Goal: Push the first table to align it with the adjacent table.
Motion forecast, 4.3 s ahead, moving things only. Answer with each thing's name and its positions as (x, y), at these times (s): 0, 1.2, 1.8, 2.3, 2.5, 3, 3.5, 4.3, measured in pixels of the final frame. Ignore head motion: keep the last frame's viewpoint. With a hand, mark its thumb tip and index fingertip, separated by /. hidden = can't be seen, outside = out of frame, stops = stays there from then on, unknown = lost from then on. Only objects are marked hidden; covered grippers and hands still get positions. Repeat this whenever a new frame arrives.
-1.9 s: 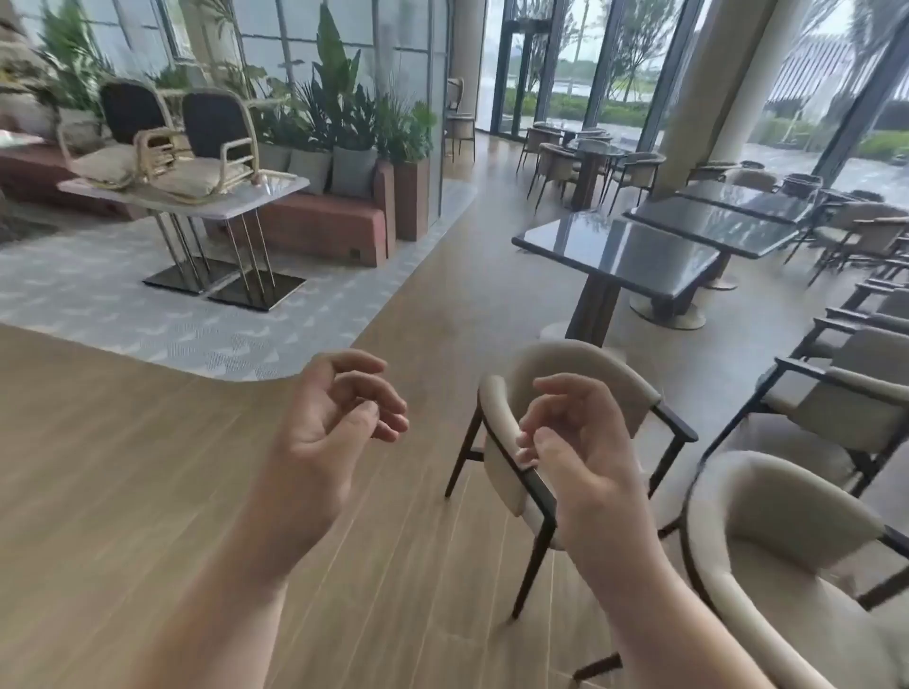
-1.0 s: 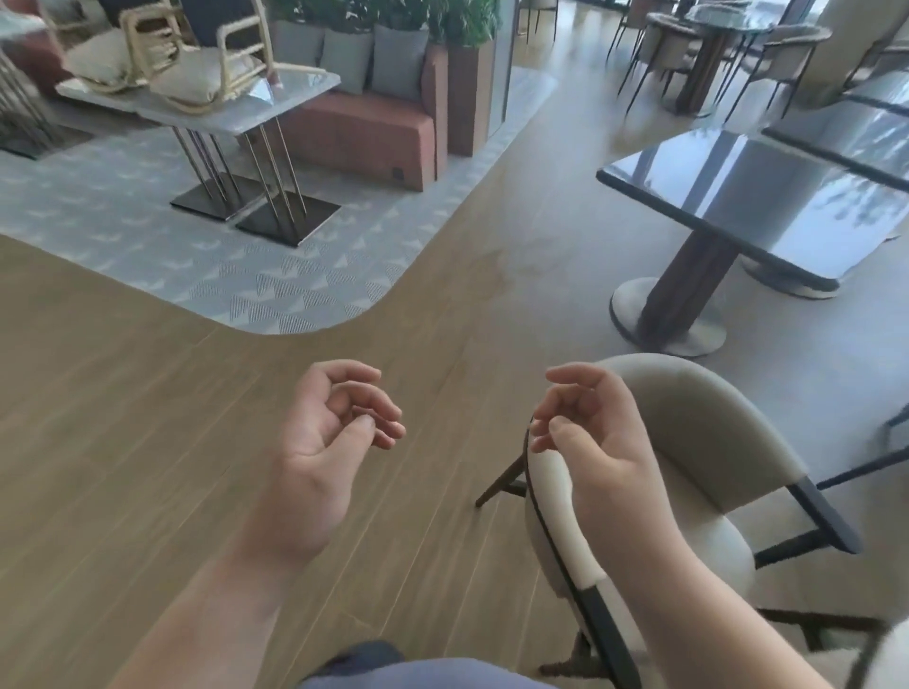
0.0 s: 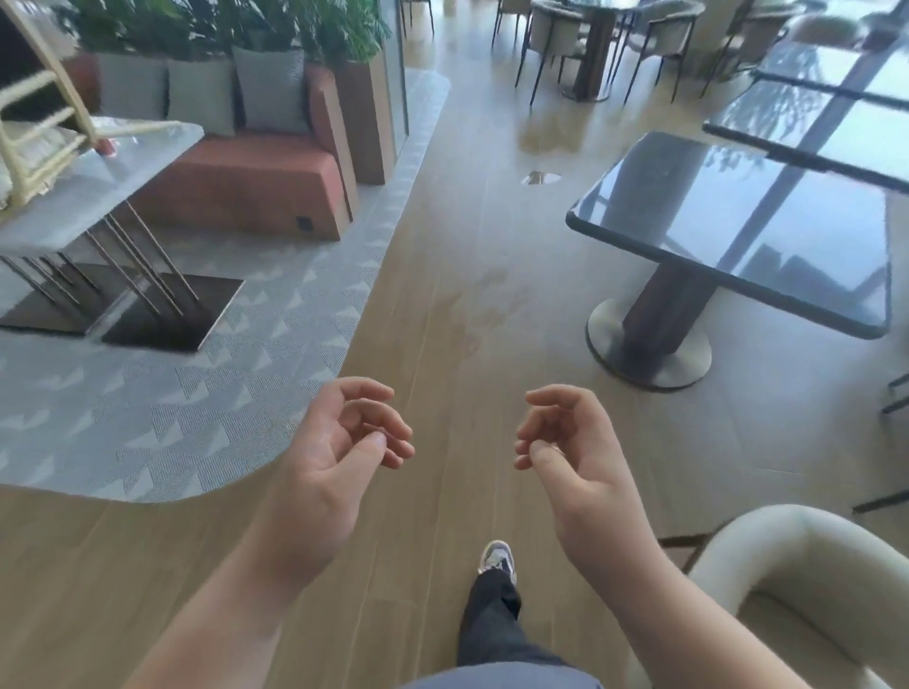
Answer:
left hand: (372, 436)/(391, 403) (441, 88)/(449, 74) (510, 47)/(519, 42) (553, 34)/(561, 29) (558, 24)/(567, 19) (588, 6)/(596, 0) (642, 8)/(652, 3) (720, 25)/(729, 27)
right hand: (538, 448)/(528, 406) (495, 81)/(493, 62) (560, 73)/(560, 53) (588, 45)/(590, 35) (588, 44)/(591, 28) (607, 21)/(612, 12) (658, 26)/(664, 19) (711, 32)/(722, 30)

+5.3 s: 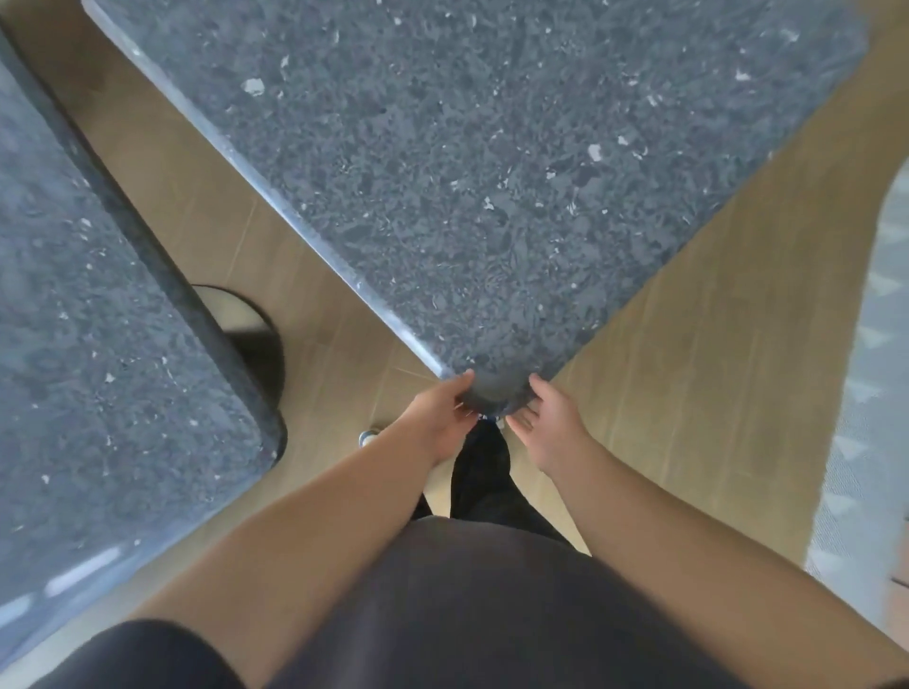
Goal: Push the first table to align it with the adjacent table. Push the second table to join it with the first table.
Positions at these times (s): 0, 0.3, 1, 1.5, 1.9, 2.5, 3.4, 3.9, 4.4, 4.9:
left hand: (476, 379)/(475, 380) (482, 357)/(491, 373) (481, 362)/(482, 375) (462, 367)/(468, 382) (404, 375)/(411, 389) (350, 377)/(359, 391) (292, 407)/(302, 391) (433, 355)/(450, 339) (854, 235)/(891, 219) outside
right hand: (525, 377)/(515, 378) (522, 352)/(505, 361) (524, 353)/(509, 368) (504, 358)/(487, 380) (445, 378)/(441, 397) (395, 379)/(387, 404) (398, 421)/(391, 420) (582, 369)/(573, 342) outside outside

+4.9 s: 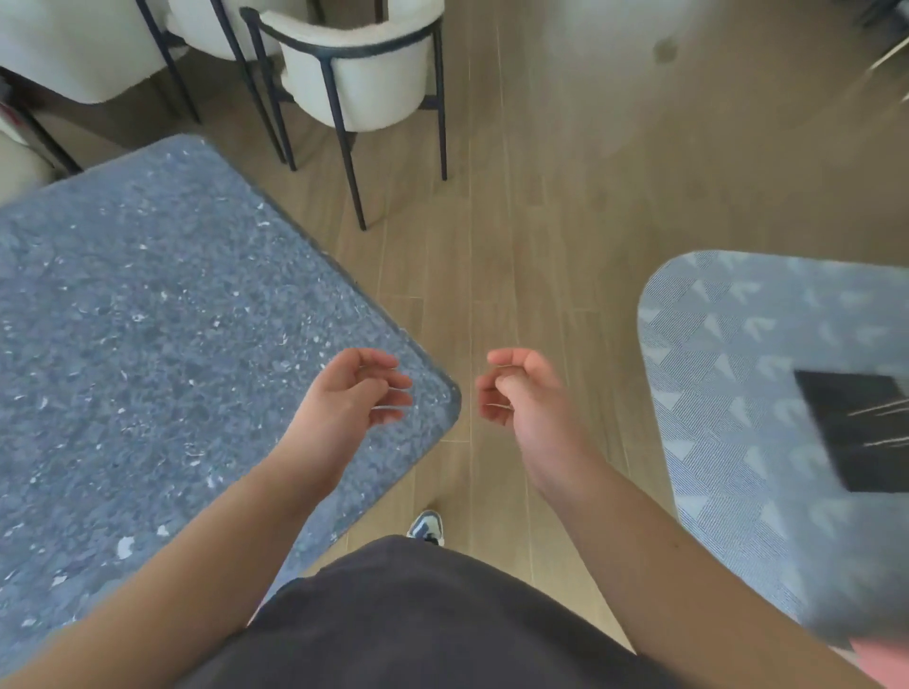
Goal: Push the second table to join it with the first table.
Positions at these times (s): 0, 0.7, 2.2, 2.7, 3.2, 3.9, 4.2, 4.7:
left hand: (371, 386)/(393, 367) (516, 155)/(520, 140) outside outside outside outside outside outside
right hand: (505, 388)/(487, 363) (631, 141)/(612, 125) outside outside outside outside outside outside

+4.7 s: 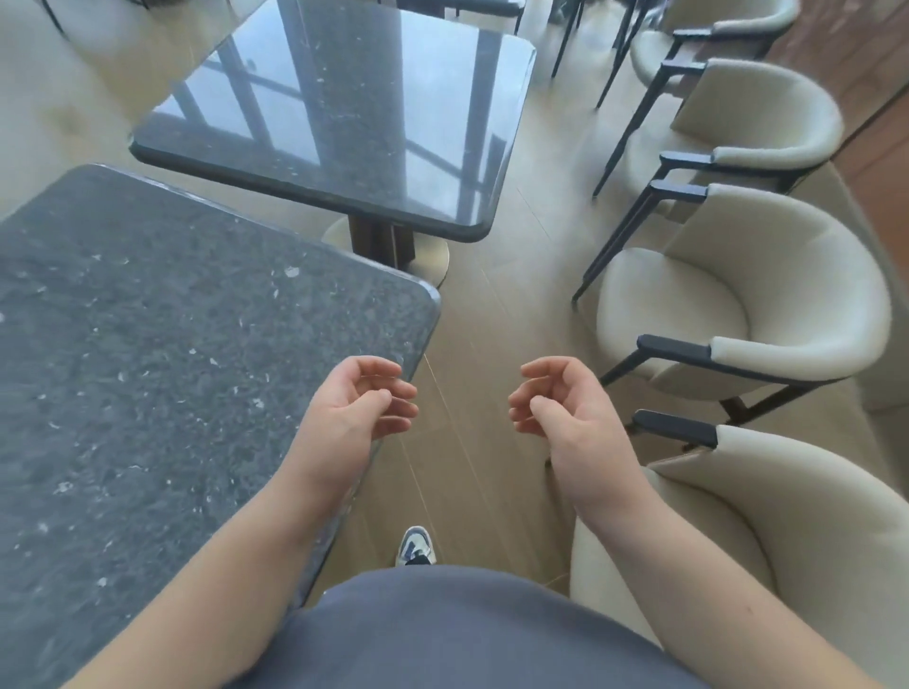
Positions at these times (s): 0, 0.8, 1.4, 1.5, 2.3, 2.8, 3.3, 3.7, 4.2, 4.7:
left hand: (382, 397)/(398, 378) (414, 277)/(420, 258) (398, 323)/(399, 309) (399, 323)/(401, 311) (388, 352)/(399, 352) (375, 358)/(387, 359) (375, 366)/(389, 368) (372, 370)/(388, 371) (372, 364)/(390, 364) (380, 346)/(395, 344)
right hand: (540, 406)/(523, 379) (517, 241)/(497, 230) (451, 279)/(449, 284) (439, 273)/(442, 281) (416, 296)/(418, 303) (406, 307)/(409, 322) (408, 309)/(409, 320) (407, 307)/(409, 323) (409, 301)/(411, 318) (411, 287)/(413, 304)

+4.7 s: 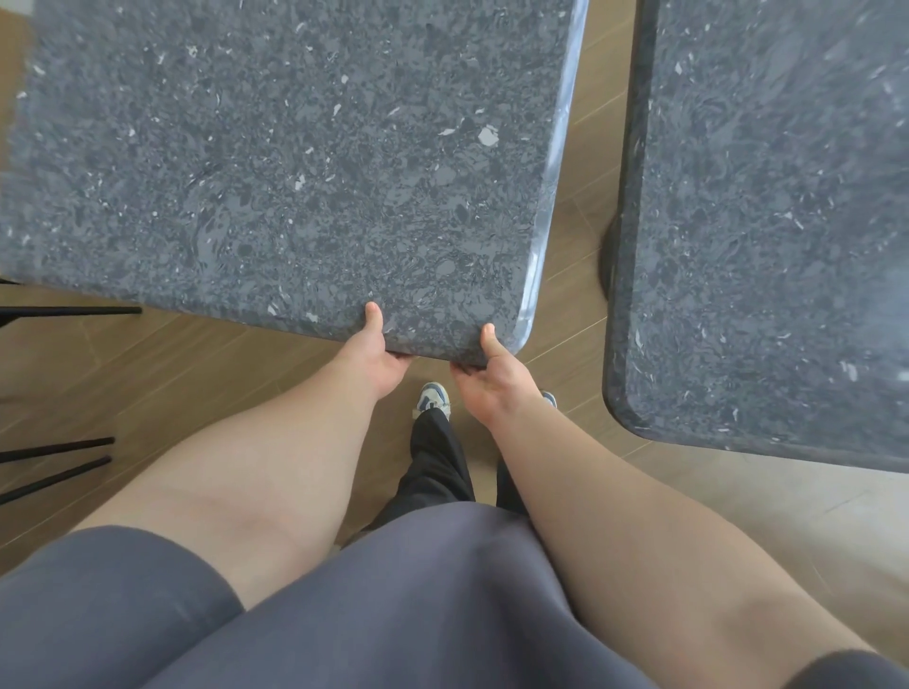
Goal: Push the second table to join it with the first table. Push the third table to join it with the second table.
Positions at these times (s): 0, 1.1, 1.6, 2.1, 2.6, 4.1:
left hand: (381, 301)/(397, 320) (440, 317)/(452, 335) (448, 314)/(463, 331) (429, 360)/(446, 359) (328, 334)/(342, 322) outside
right hand: (477, 323)/(472, 332) (546, 330)/(532, 336) (553, 328)/(536, 338) (555, 367)/(549, 368) (501, 328)/(478, 314) outside

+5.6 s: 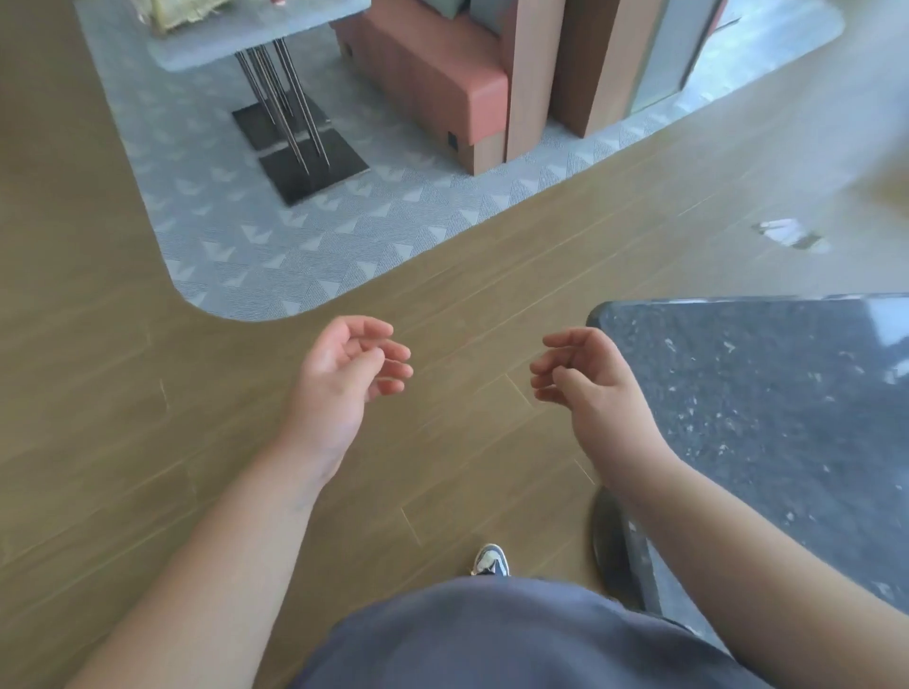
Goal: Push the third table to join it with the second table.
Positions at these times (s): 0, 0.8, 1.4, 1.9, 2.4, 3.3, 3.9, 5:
square dark speckled stone table: (795, 469) (795, 469) (795, 469) (795, 469) (795, 469) (795, 469) (795, 469) (825, 511)
left hand: (371, 357)/(389, 339) (470, 67)/(483, 57) (717, 1)/outside (895, 2)/outside outside outside outside outside
right hand: (565, 378)/(546, 346) (571, 111)/(567, 86) (793, 62)/(800, 37) outside outside outside outside outside

